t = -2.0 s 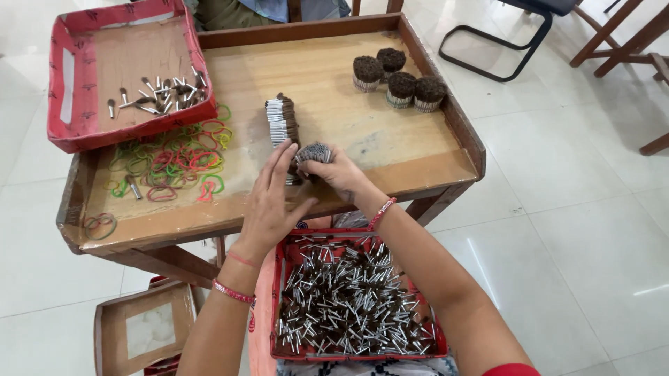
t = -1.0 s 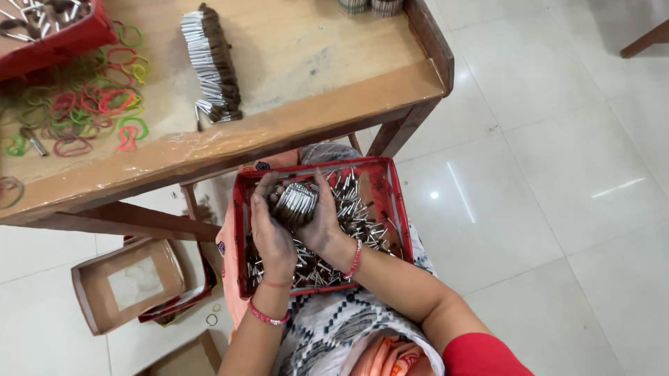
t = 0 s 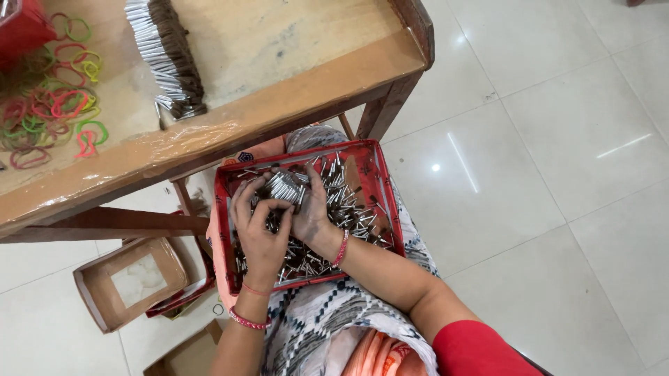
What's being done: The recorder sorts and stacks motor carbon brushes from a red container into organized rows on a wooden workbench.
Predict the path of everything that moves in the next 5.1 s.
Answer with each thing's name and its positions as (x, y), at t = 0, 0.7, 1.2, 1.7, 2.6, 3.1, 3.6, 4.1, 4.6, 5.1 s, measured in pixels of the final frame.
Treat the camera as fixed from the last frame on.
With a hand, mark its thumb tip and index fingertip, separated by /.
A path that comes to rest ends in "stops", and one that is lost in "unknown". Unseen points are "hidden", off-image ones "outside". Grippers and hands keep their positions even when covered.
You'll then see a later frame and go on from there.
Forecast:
left hand: (290, 210)/(284, 205) (235, 188)/(243, 165) (247, 190)/(250, 169) (290, 180)/(283, 161) (297, 178)/(292, 160) (303, 182)/(297, 161) (311, 186)/(301, 165) (313, 188)/(304, 166) (298, 173)/(289, 152) (318, 189)/(308, 166)
right hand: (310, 165)/(280, 169) (291, 178)/(269, 177) (294, 175)/(277, 178) (299, 182)/(275, 184) (305, 182)/(287, 180) (312, 182)/(293, 180) (310, 183)/(291, 171) (312, 183)/(295, 168) (319, 184)/(298, 169) (318, 179)/(292, 164)

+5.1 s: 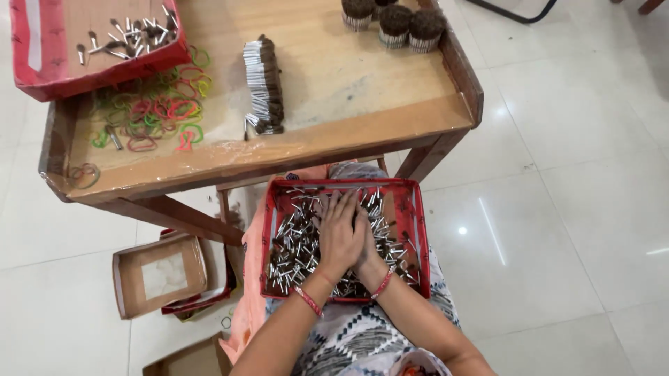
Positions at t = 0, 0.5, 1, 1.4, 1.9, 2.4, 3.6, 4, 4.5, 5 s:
left hand: (361, 213)/(354, 192) (359, 211)/(355, 193) (345, 205)/(344, 188) (363, 223)/(361, 202) (358, 210)/(359, 193) (354, 210)/(354, 190) (336, 197)/(334, 182) (359, 219)/(356, 202) (349, 199)/(348, 181) (346, 195)/(345, 177)
right hand: (360, 205)/(340, 188) (359, 207)/(336, 191) (350, 210)/(330, 204) (361, 210)/(338, 195) (360, 204)/(340, 190) (352, 208)/(338, 195) (343, 213)/(323, 215) (360, 207)/(343, 194) (367, 213)/(349, 198) (368, 211)/(349, 196)

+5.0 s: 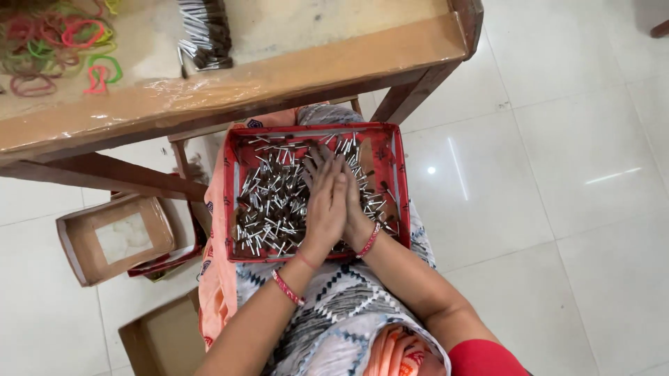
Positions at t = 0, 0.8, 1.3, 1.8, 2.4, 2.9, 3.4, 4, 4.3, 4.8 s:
bunch of silver-stemmed brown brushes: hidden hidden hidden hidden hidden (318, 199) (324, 212) (322, 220) hidden hidden
left hand: (318, 145)/(316, 124) (334, 168)/(332, 146) (315, 153)/(316, 132) (316, 150)/(315, 131) (324, 152)/(327, 133) (298, 181)/(318, 142) (302, 211)/(321, 159) (301, 225)/(314, 168) (328, 166)/(335, 142) (340, 163)/(343, 142)
right hand: (343, 163)/(322, 145) (335, 158)/(319, 138) (335, 169)/(317, 153) (340, 170)/(321, 154) (330, 164)/(310, 159) (337, 173)/(312, 161) (351, 190)/(318, 169) (353, 199)/(316, 177) (338, 181)/(320, 170) (348, 169)/(326, 155)

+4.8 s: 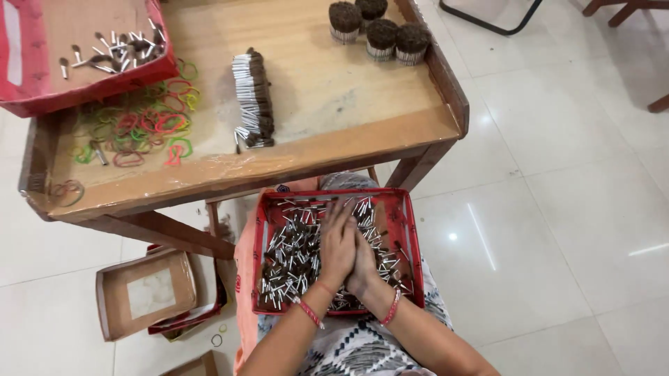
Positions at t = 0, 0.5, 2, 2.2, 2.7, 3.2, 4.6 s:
left hand: (351, 219)/(354, 201) (351, 214)/(357, 200) (362, 214)/(367, 199) (363, 219)/(369, 204) (358, 226)/(361, 211) (359, 221)/(359, 201) (373, 217)/(371, 197)
right hand: (359, 224)/(338, 214) (365, 214)/(338, 206) (374, 199)/(349, 201) (380, 207)/(364, 208) (367, 210)/(333, 207) (373, 211)/(351, 201) (386, 207)/(354, 203)

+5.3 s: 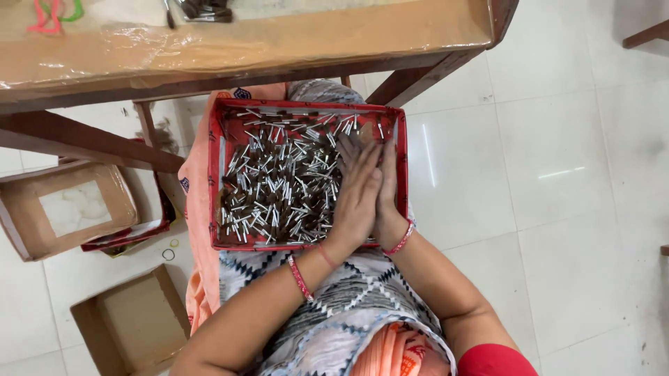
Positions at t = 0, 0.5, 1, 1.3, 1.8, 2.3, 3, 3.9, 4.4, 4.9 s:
left hand: (376, 174)/(377, 147) (368, 167)/(366, 141) (363, 156)/(364, 134) (370, 168)/(374, 143) (357, 165)/(360, 139) (355, 154)/(357, 130) (348, 157)/(352, 128) (322, 224)/(320, 149) (283, 208)/(294, 193) (344, 275)/(354, 259)
right hand: (391, 149)/(352, 129) (389, 146)/(348, 131) (377, 143)/(330, 133) (380, 148)/(343, 128) (378, 143)/(332, 133) (378, 147)/(360, 130) (372, 158)/(341, 148) (399, 213)/(338, 168) (400, 160)/(421, 133) (392, 150)/(393, 133)

